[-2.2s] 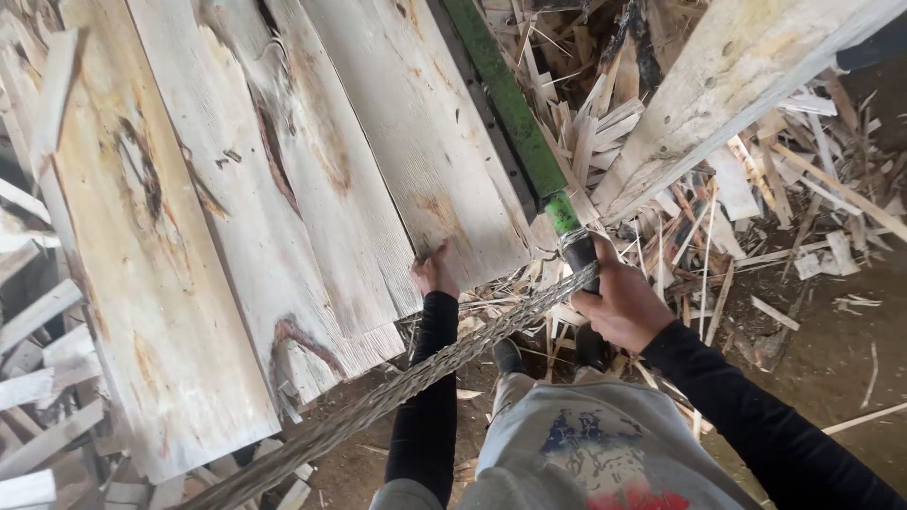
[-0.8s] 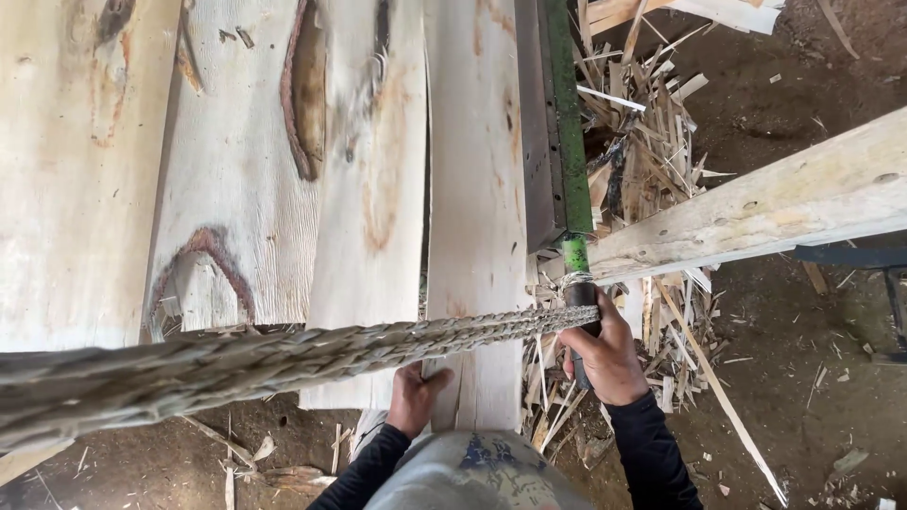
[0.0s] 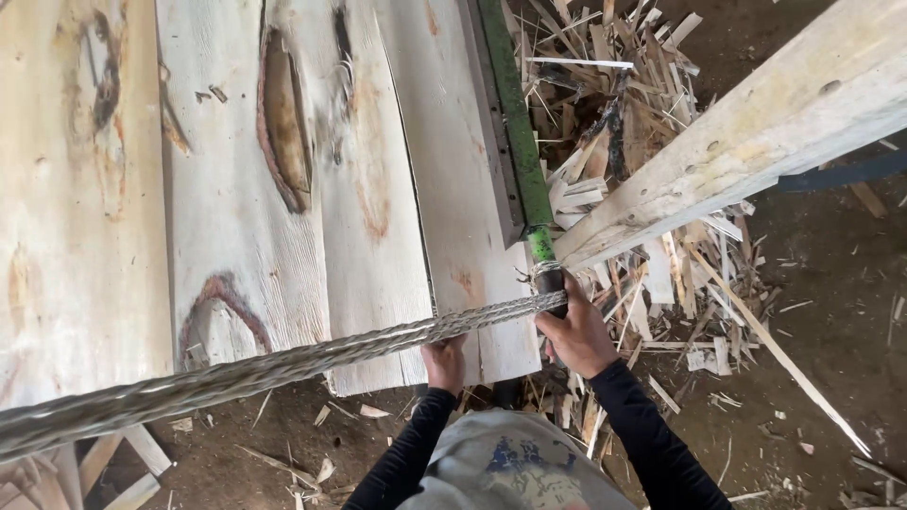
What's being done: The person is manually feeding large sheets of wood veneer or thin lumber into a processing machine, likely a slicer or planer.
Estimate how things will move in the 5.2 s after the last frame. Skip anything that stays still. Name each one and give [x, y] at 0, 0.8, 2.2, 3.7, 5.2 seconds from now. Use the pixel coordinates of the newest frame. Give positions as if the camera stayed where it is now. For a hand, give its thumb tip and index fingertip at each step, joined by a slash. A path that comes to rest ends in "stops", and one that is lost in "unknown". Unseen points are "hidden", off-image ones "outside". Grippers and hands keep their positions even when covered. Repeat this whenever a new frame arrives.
green cutter blade lever with black handle: [522, 153] [528, 173] [528, 149] stops
long pale veneer sheet with small orange stain: [456, 177] [473, 178] [435, 167] [458, 177] [423, 140]
pale veneer sheet with dark knot and orange oval: [366, 191] [396, 176] [364, 168] [388, 181] [354, 158]
left hand: [464, 334]/[461, 328] [465, 313]/[464, 308] [438, 342]/[434, 337] [396, 308]/[382, 308] [422, 345]/[416, 350]
right hand: [543, 317]/[544, 304] [550, 323]/[541, 311] [532, 332]/[551, 281] [508, 337]/[509, 316] [523, 286]/[499, 283]

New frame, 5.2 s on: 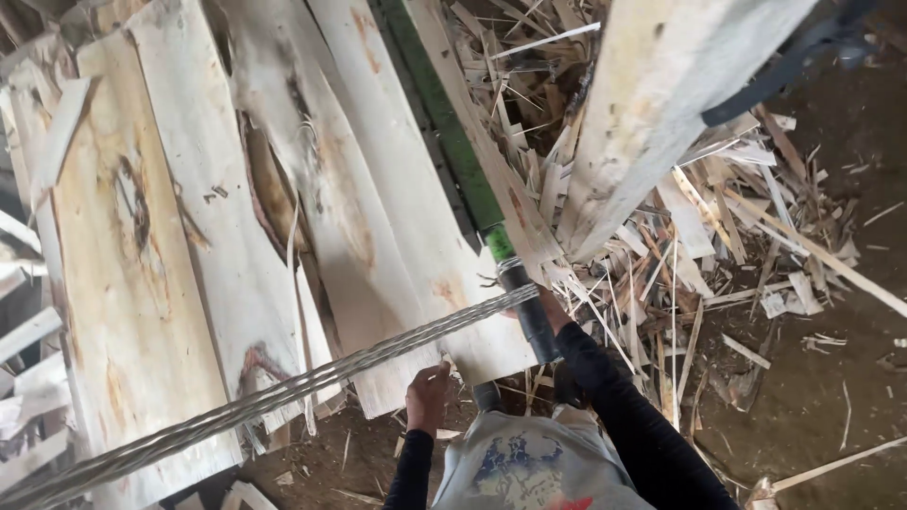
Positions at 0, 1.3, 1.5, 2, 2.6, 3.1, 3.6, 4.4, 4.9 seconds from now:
green cutter blade lever with black handle: [461, 163] [446, 178] [447, 166] [453, 162] [462, 165] [463, 169] [470, 172] [451, 161] [451, 161]
long pale veneer sheet with small orange stain: [397, 177] [433, 191] [420, 183] [384, 178] [408, 179] [442, 195] [445, 196] [452, 202] [452, 230]
pale veneer sheet with dark knot and orange oval: [337, 213] [358, 227] [350, 226] [326, 208] [347, 213] [367, 234] [375, 242] [368, 249] [363, 265]
left hand: [446, 366]/[445, 373] [447, 319]/[448, 316] [447, 321]/[447, 318] [441, 316]/[434, 312] [447, 316]/[446, 318] [468, 306]/[468, 308] [478, 298]/[477, 304] [400, 363]/[362, 370] [502, 301]/[477, 274]
right hand: [531, 284]/[511, 288] [508, 310]/[508, 262] [516, 314]/[522, 263] [491, 316]/[512, 259] [511, 309]/[524, 260] [533, 296]/[535, 242] [535, 303]/[542, 263] [547, 296]/[549, 281] [543, 298]/[547, 292]

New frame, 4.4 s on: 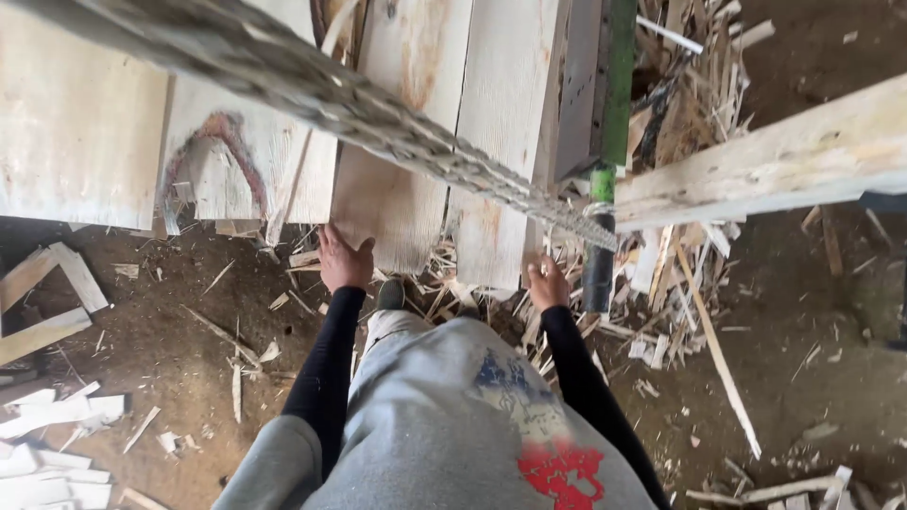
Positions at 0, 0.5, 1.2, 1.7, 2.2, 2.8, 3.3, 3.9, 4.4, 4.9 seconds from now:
long pale veneer sheet with small orange stain: [507, 120] [497, 148] [507, 100] [516, 85] [513, 104] [479, 77] [480, 78] [485, 92] [489, 100] [483, 107]
pale veneer sheet with dark knot and orange oval: [408, 106] [397, 120] [416, 88] [416, 61] [22, 77] outside stops
left hand: [370, 241]/[326, 224] [506, 243]/[498, 205] [372, 239]/[324, 222] [367, 215]/[361, 214] [36, 171]/[28, 170] [418, 203]/[423, 194] [444, 207]/[446, 191] [437, 216]/[429, 183] [448, 226]/[428, 192] [438, 220]/[433, 200]
right hand: [531, 262]/[540, 250] [528, 262]/[530, 258] [511, 266]/[516, 258] [495, 247]/[510, 252] [523, 306]/[521, 304] [482, 264]/[479, 247] [475, 276]/[480, 259] [460, 282]/[463, 266] [500, 270]/[504, 255] [510, 258]/[520, 243]

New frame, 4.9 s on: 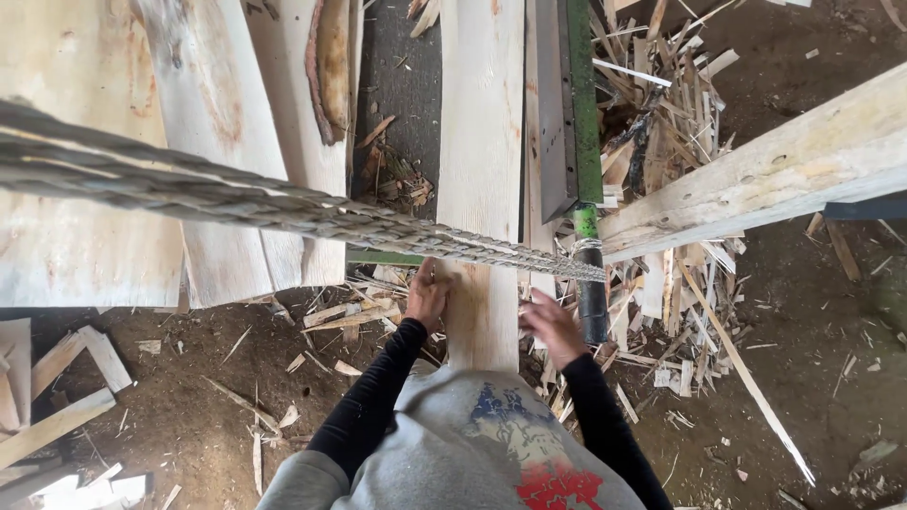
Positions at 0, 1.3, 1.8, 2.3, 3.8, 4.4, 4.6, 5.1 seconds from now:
green cutter blade lever with black handle: [582, 149] [582, 149] [582, 149] [582, 149] [578, 180] [551, 180] [565, 167] [574, 184]
long pale veneer sheet with small orange stain: [482, 170] [406, 147] [387, 130] [231, 259] [218, 198] [269, 148] [279, 139] [294, 129]
left hand: [452, 277]/[444, 259] [392, 237]/[386, 201] [364, 236]/[343, 193] [85, 382]/[138, 319] [61, 270]/[62, 258] [169, 153]/[177, 145] [180, 147]/[189, 141] [204, 128]/[222, 125]
right hand: [525, 309]/[532, 291] [542, 377]/[539, 351] [509, 362]/[508, 324] [354, 170]/[367, 105] [628, 292]/[601, 263] [550, 308]/[577, 260] [567, 303]/[585, 270] [558, 300]/[583, 279]

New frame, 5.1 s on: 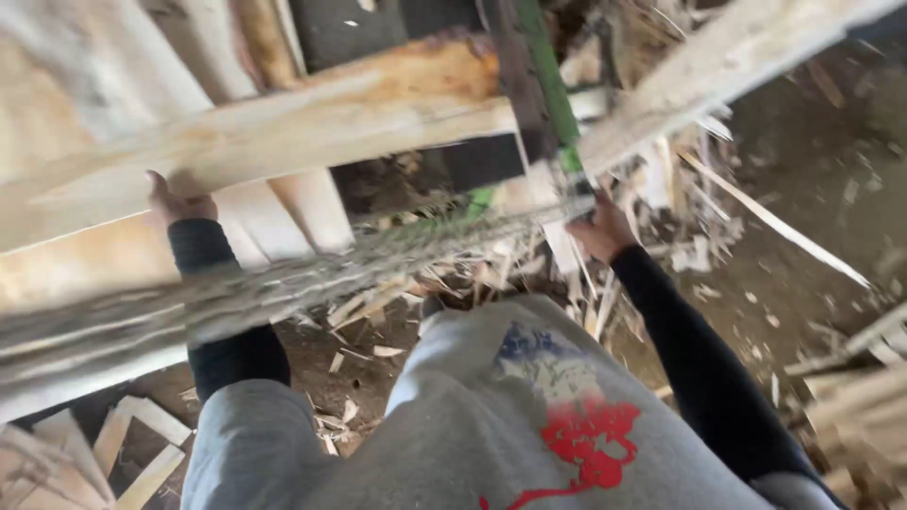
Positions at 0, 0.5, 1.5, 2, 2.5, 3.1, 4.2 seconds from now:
green cutter blade lever with black handle: [553, 99] [596, 70] [553, 36] [553, 36] [553, 36] [553, 36] [555, 82]
long pale veneer sheet with small orange stain: [241, 142] [260, 152] [204, 67] [377, 26] [445, 108] [458, 108] [462, 113]
left hand: [149, 172]/[166, 162] [176, 185]/[189, 172] [94, 71]/[89, 59] outside [432, 236]/[434, 234] [449, 233]/[443, 222] [461, 216]/[428, 183]
right hand: [568, 226]/[586, 197] [610, 214]/[636, 180] [475, 269]/[488, 192] [524, 230]/[516, 204] [522, 230]/[520, 210] [608, 209]/[587, 196] [582, 222]/[587, 177]

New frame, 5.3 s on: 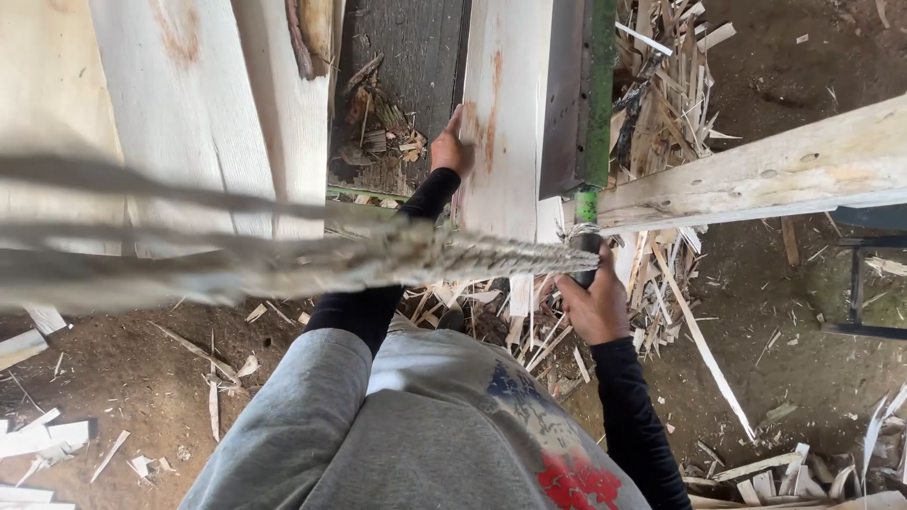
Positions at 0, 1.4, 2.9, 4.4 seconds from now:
green cutter blade lever with black handle: [591, 127] [553, 163] [553, 131] [580, 120]
long pale veneer sheet with small orange stain: [507, 106] [493, 136] [486, 95] [455, 130]
left hand: [470, 145]/[455, 100] [459, 143]/[453, 98] [459, 107]/[448, 61] [409, 195]/[413, 190]
right hand: [557, 276]/[587, 241] [530, 276]/[560, 245] [535, 259]/[544, 246] [520, 288]/[528, 290]

